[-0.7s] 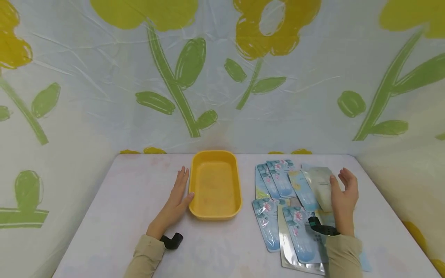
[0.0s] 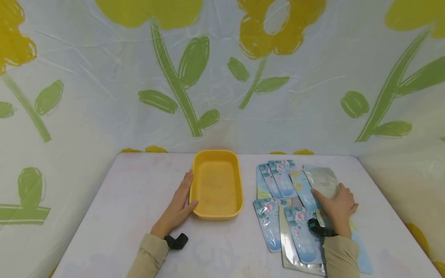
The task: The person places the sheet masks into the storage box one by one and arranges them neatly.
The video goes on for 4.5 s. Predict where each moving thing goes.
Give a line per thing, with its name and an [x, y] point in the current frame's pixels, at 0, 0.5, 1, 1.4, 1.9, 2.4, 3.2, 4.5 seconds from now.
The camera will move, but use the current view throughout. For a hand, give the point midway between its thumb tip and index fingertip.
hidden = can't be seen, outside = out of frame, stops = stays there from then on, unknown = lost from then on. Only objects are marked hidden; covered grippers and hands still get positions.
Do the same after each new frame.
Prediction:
silver-beige sheet mask packet: [326, 188] [326, 188] [326, 188] [326, 188] [329, 192] [318, 190] [303, 180] [265, 164]
right hand: [335, 188] [333, 188] [332, 189] [336, 188] [347, 192] [336, 188] [323, 180] [286, 159]

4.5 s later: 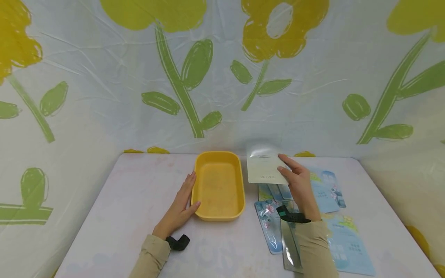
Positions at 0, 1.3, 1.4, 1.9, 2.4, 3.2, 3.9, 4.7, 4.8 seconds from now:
silver-beige sheet mask packet: [266, 165] [225, 180] [222, 180] [218, 182] [216, 186] [214, 189] stops
right hand: [287, 161] [241, 176] [238, 176] [232, 181] [229, 183] [227, 186] [246, 174] [313, 167] [320, 169]

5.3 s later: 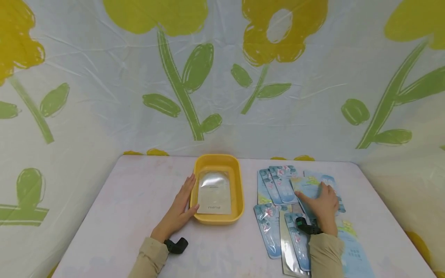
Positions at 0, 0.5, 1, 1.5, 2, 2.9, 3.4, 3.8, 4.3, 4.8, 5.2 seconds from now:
blue sheet mask packet with yellow flowers: [313, 197] [313, 198] [312, 199] [307, 196] [297, 192] [276, 183] [257, 179] [237, 177] [220, 185] [215, 189] [214, 190]
right hand: [319, 187] [317, 189] [321, 190] [326, 184] [318, 183] [291, 177] [275, 173] [257, 170] [238, 174] [232, 179] [228, 183]

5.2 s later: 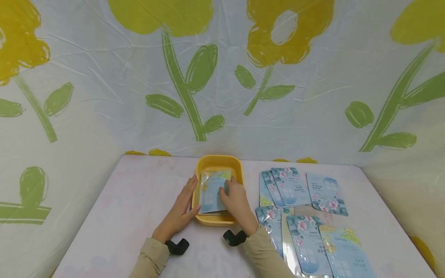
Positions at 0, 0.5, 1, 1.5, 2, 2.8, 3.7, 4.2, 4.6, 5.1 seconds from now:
blue sheet mask packet with pink flowers: [326, 194] [326, 194] [326, 194] [326, 194] [326, 194] [326, 193] [329, 199] [331, 201] [334, 202] [332, 197]
right hand: [230, 184] [229, 185] [237, 178] [269, 168] [321, 166] [336, 191] [344, 198] [349, 198] [354, 197] [352, 192]

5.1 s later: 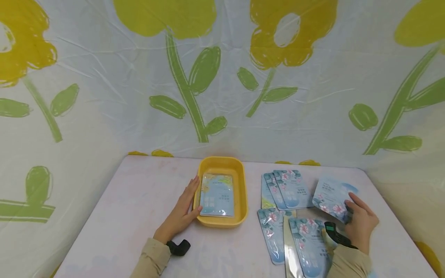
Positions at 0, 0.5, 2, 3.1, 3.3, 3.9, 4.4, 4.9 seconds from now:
blue sheet mask packet with pink flowers: [335, 200] [321, 189] [268, 169] [222, 190] [221, 191] [217, 195] stops
right hand: [355, 195] [341, 188] [290, 176] [242, 186] [239, 189] [239, 185] [239, 184] [244, 180]

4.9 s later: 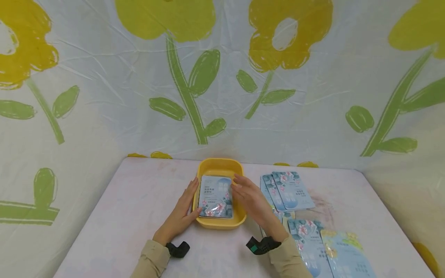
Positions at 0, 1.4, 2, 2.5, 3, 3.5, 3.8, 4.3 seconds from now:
right hand: [244, 181] [308, 176] [297, 188] [299, 189] [307, 195] [319, 192] [321, 189] [318, 185]

